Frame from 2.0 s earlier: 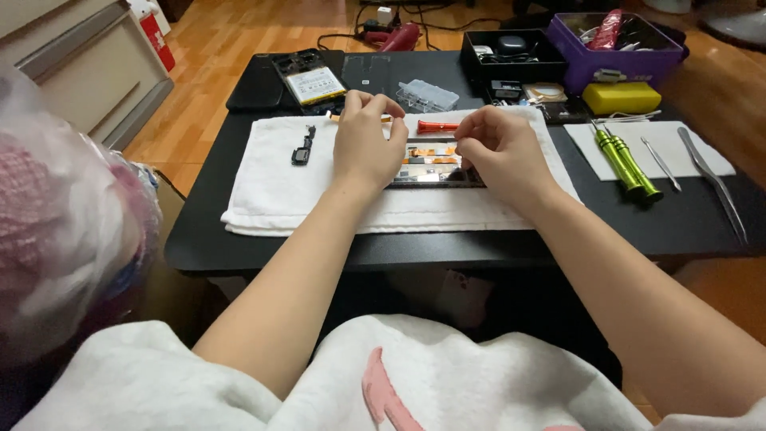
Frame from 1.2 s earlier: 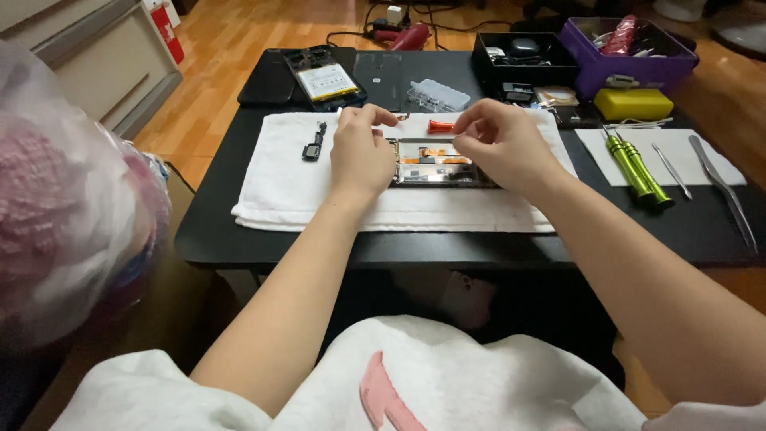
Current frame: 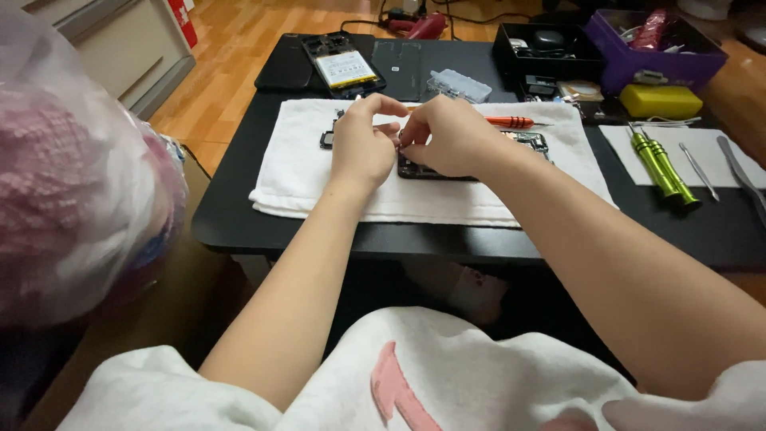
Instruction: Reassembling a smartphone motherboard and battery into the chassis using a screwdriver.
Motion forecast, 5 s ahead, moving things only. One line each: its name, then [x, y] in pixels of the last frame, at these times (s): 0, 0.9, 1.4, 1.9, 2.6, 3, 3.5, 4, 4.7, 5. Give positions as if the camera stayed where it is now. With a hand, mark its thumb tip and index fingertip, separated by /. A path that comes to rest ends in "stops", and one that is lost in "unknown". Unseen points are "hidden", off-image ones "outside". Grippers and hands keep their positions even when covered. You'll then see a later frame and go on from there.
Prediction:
left hand: [378, 134]/[406, 110] [372, 133]/[405, 116] [378, 135]/[405, 113] [397, 141]/[418, 117] [422, 134]/[432, 123] stops
right hand: [410, 155]/[402, 145] [410, 147]/[411, 145] [410, 143]/[404, 143] [419, 118]/[421, 129] [481, 134]/[481, 131] [502, 158]/[498, 151] stops

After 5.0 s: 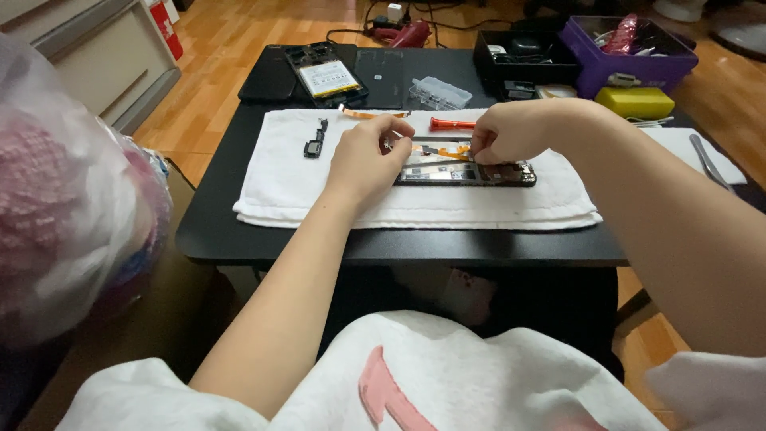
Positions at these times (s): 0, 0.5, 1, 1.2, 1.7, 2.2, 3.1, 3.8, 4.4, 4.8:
long orange flex ribbon cable: [439, 152] [440, 152] [439, 153] [437, 149] [414, 105] [378, 128] [352, 128] stops
left hand: [407, 143]/[413, 134] [406, 142]/[414, 134] [406, 144]/[414, 134] [405, 143]/[413, 135] [374, 113]/[377, 105] [338, 124]/[351, 126] [400, 151]/[414, 145] [388, 145]/[404, 136] [431, 166]/[412, 122] [436, 184]/[412, 115]
right hand: [481, 157]/[479, 156] [480, 162]/[482, 161] [483, 158]/[482, 159] [487, 153]/[481, 156] [481, 168]/[481, 148] [482, 164]/[481, 144] [481, 156]/[477, 143] [478, 147]/[479, 151] [472, 143]/[479, 142] [472, 156]/[481, 149]

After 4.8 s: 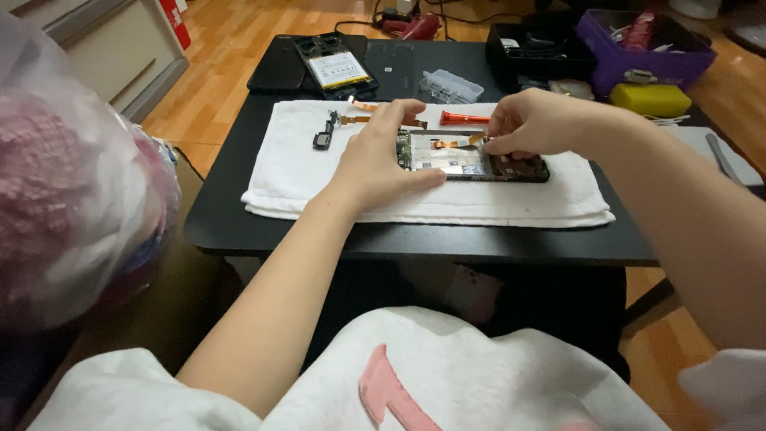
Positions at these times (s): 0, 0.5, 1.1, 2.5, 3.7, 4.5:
black smartphone chassis frame: [470, 157] [470, 156] [470, 154] [478, 149] [560, 101] [573, 127]
phone display panel with attached ribbon: hidden hidden hidden [481, 175] [486, 166] [478, 160]
left hand: [447, 178]/[424, 108] [452, 182]/[425, 107] [453, 176]/[424, 101] [448, 141]/[426, 93] [458, 184]/[440, 91] [482, 185]/[434, 137]
right hand: [484, 150]/[493, 143] [485, 153]/[489, 128] [461, 179]/[464, 114] [468, 167]/[466, 100] [556, 125]/[568, 34] [564, 144]/[576, 72]

